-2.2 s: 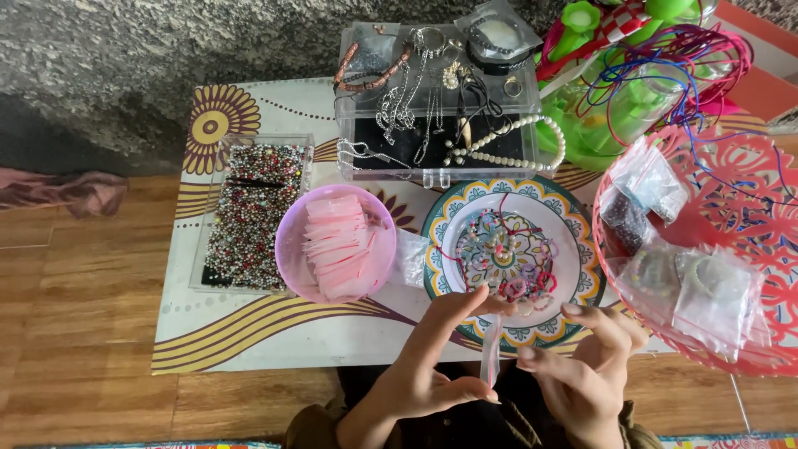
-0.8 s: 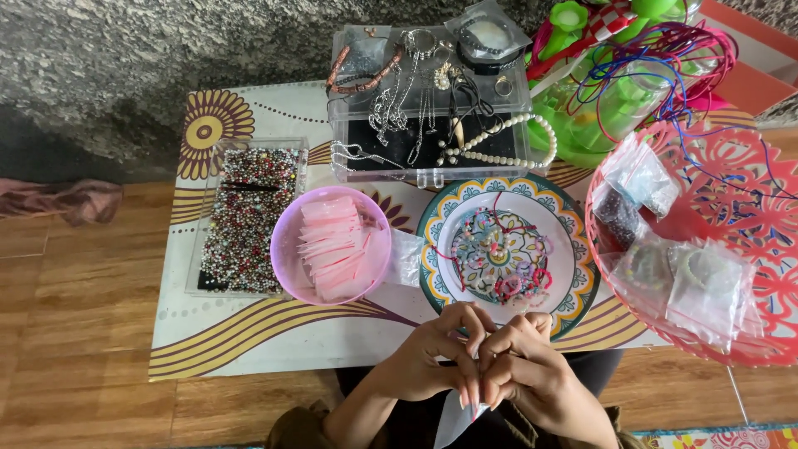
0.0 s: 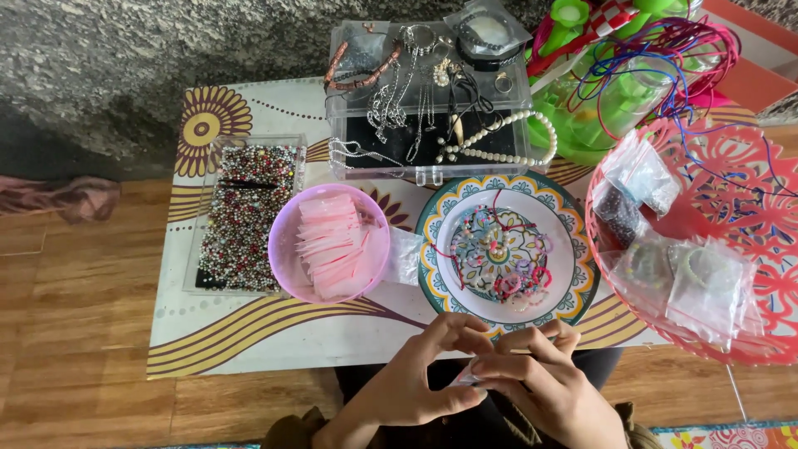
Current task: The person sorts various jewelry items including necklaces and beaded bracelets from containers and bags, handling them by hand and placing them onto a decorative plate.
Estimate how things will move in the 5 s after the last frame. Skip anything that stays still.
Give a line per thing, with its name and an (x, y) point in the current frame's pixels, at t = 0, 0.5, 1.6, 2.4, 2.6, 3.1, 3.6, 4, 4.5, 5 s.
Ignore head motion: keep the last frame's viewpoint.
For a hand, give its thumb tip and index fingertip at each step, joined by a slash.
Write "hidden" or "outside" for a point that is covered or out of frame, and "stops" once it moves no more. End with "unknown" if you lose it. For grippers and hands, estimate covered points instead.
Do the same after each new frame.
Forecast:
small clear zip bag: (469, 377) (454, 388) (464, 327) (459, 309) (460, 310) (474, 283) (472, 274) (455, 270) (495, 278) (488, 275)
white bead bracelet with red cord: hidden hidden hidden hidden hidden (526, 236) (520, 233) (540, 226) (525, 261) (523, 254)
left hand: (478, 399)/(484, 331) (472, 405)/(489, 331) (484, 367)/(457, 286) (479, 330)/(458, 286) (478, 332)/(458, 284) (490, 306)/(462, 258) (488, 302)/(456, 247) (476, 292)/(432, 247) (510, 304)/(489, 242) (513, 271)/(509, 264)
right hand: (479, 384)/(480, 369) (490, 386)/(484, 380) (476, 238)/(478, 203) (512, 230)/(512, 209) (535, 235)/(514, 223) (571, 289)/(536, 241) (526, 248)/(527, 230) (561, 235)/(558, 220) (537, 263)/(555, 234) (525, 273)/(533, 248)

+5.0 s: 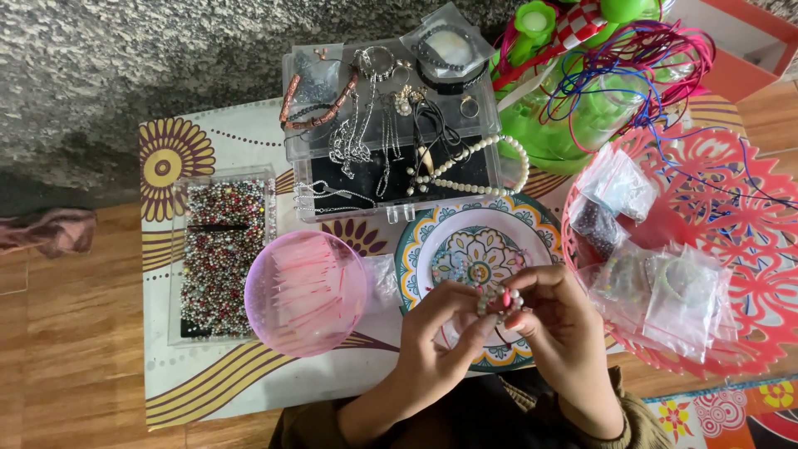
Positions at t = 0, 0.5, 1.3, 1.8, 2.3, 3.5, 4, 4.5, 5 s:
small clear zip bag: (466, 327) (431, 320) (419, 318) (426, 313) (423, 316) (460, 345) (456, 334) (431, 345) (445, 360)
white bead bracelet with red cord: (500, 302) (487, 294) (477, 306) (478, 308) (467, 305) (498, 298) (489, 306) (499, 303) (512, 300)
left hand: (491, 322)/(487, 313) (464, 309)/(465, 310) (450, 301)/(447, 300) (461, 298)/(455, 293) (456, 300)/(453, 298) (475, 357)/(460, 265) (496, 344)/(480, 276) (447, 313)/(460, 264) (428, 333)/(487, 290)
right hand: (505, 316)/(511, 286) (516, 309)/(533, 268) (491, 337)/(499, 297) (492, 331)/(497, 288) (477, 304)/(473, 290) (523, 294)/(515, 283) (509, 303)/(505, 296) (528, 293)/(522, 287) (539, 282)/(526, 281)

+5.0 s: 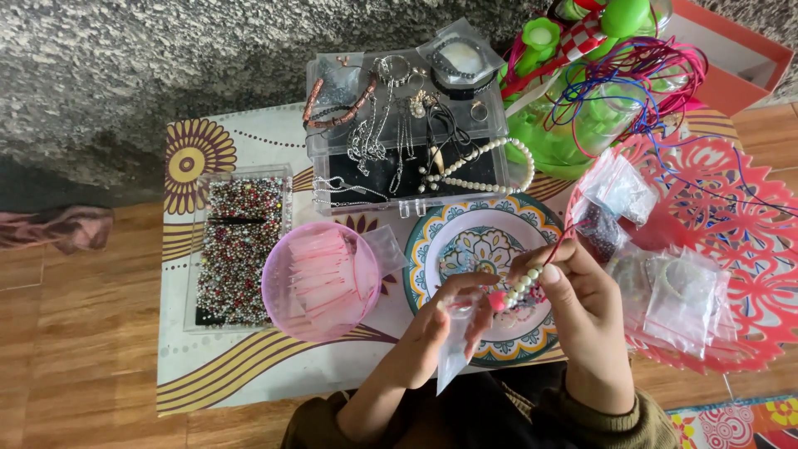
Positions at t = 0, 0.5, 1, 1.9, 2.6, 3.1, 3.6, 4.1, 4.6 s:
small clear zip bag: (455, 339) (447, 321) (472, 331) (455, 338) (457, 337) (457, 338) (462, 336) (459, 334) (435, 318)
white bead bracelet with red cord: (519, 287) (501, 289) (499, 297) (467, 311) (469, 311) (468, 312) (465, 323) (459, 334) (438, 325)
left hand: (441, 311)/(495, 278) (487, 314)/(488, 297) (455, 332)/(511, 279) (442, 319)/(485, 263) (441, 320)/(485, 261) (444, 324)/(483, 261) (439, 322)/(479, 255) (435, 314)/(457, 242) (388, 317)/(417, 239)
right hand: (544, 271)/(533, 271) (527, 280)/(523, 275) (526, 286)/(524, 281) (515, 295)/(521, 240) (518, 305)/(499, 251) (516, 307)/(504, 255) (483, 341)/(461, 326) (509, 302)/(504, 281) (502, 307)/(488, 271)

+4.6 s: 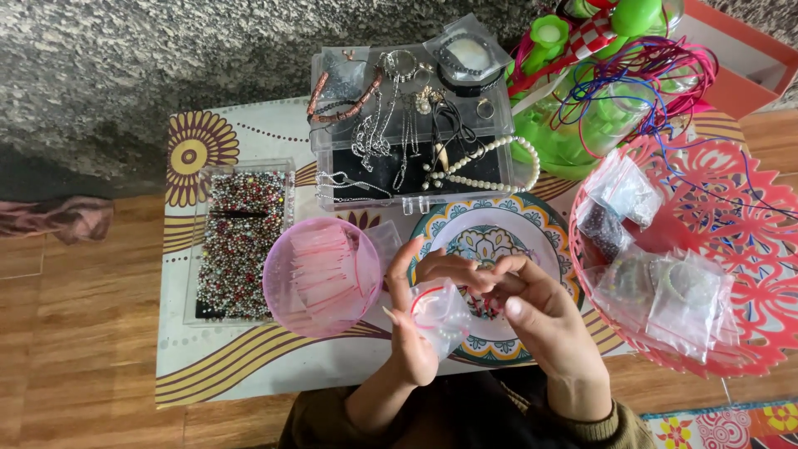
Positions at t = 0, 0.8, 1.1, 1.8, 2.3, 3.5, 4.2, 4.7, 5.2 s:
small clear zip bag: (440, 317) (488, 283) (491, 298) (493, 310) (496, 316) (490, 296) (491, 289) (494, 299) (494, 292)
white bead bracelet with red cord: (443, 324) (487, 298) (489, 309) (488, 323) (483, 330) (482, 313) (488, 305) stops
left hand: (392, 315)/(423, 237) (472, 282)/(467, 276) (476, 290)/(481, 286) (481, 290)/(484, 302) (475, 285)/(479, 308) (473, 283)/(473, 280) (470, 285)/(466, 280) (483, 292)/(479, 284) (485, 292)/(481, 286)
right hand: (508, 307)/(494, 270) (501, 295)/(498, 266) (489, 302)/(499, 285) (505, 300)/(498, 295) (516, 297)/(504, 294) (511, 289)/(510, 287) (511, 283)/(512, 283) (498, 292)/(501, 285) (495, 293)/(500, 288)

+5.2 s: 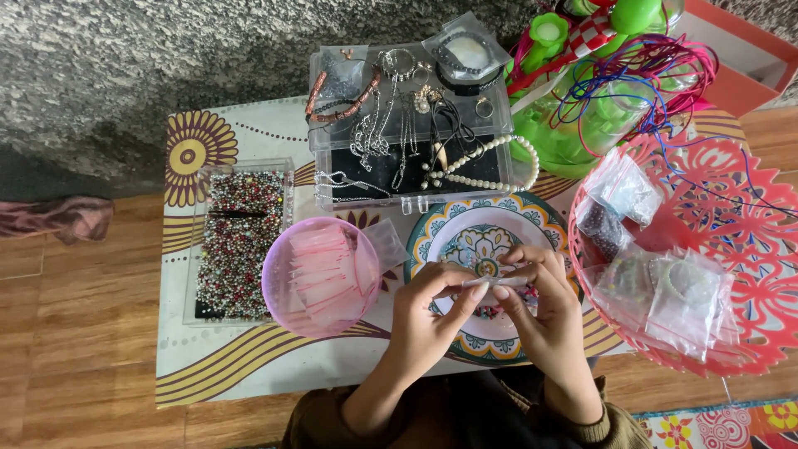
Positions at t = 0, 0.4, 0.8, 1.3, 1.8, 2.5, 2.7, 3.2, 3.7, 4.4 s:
small clear zip bag: (493, 292) (493, 295) (494, 294) (496, 291) (504, 293) (649, 264) (662, 278) (632, 257) (640, 271) (640, 271)
white bead bracelet with red cord: (491, 306) hidden hidden hidden hidden (650, 260) (665, 272) (629, 253) (639, 265) (639, 265)
left hand: (484, 292)/(480, 286) (482, 293)/(475, 288) (484, 292)/(475, 287) (491, 307)/(487, 304) (489, 298)/(503, 290) (676, 328)/(692, 314) (686, 324)/(704, 311) (687, 302)/(699, 270) (675, 294)/(683, 261) (613, 302)/(624, 251)
right hand: (494, 292)/(499, 288) (486, 301)/(493, 294) (492, 296)/(497, 288) (508, 306)/(517, 308) (533, 300)/(530, 298) (706, 330)/(702, 335) (711, 334)/(714, 326) (692, 326)/(697, 289) (685, 317)/(697, 284) (624, 306)/(653, 258)

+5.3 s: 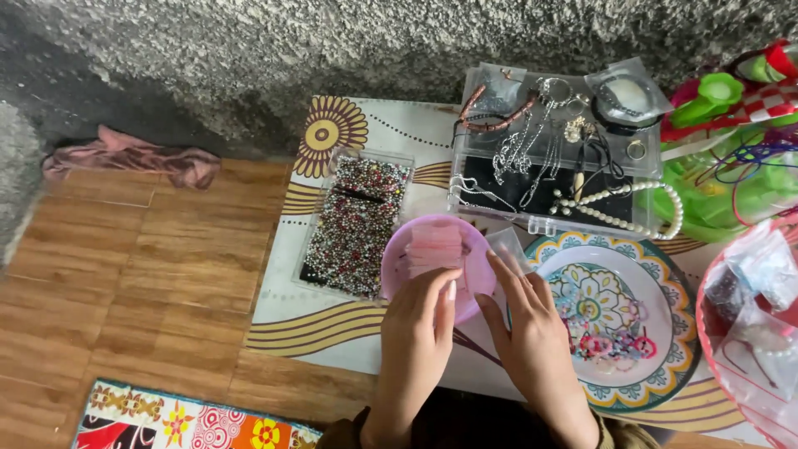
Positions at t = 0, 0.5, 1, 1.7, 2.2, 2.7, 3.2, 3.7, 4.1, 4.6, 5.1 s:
small clear zip bag: (509, 253) (524, 274) (628, 330) (589, 326) (613, 344) (625, 355) (620, 346) (621, 349) (616, 349) (567, 304) (557, 321)
left hand: (452, 296)/(457, 271) (493, 304)/(492, 266) (660, 383)/(646, 296) (619, 349)/(613, 289) (622, 362)/(634, 313) (593, 338)/(585, 299) (638, 380)/(629, 334) (627, 357)/(640, 314) (635, 362)/(645, 309) (599, 330)/(559, 256) (572, 333)/(559, 295)
right hand: (482, 303)/(492, 255) (517, 312)/(529, 262) (659, 346)/(666, 307) (630, 360)/(620, 335) (601, 363)/(619, 347) (656, 378)/(671, 389) (644, 373)/(656, 385) (612, 361)/(621, 354) (616, 366)/(624, 345) (614, 335)/(625, 302) (597, 317)/(600, 301)

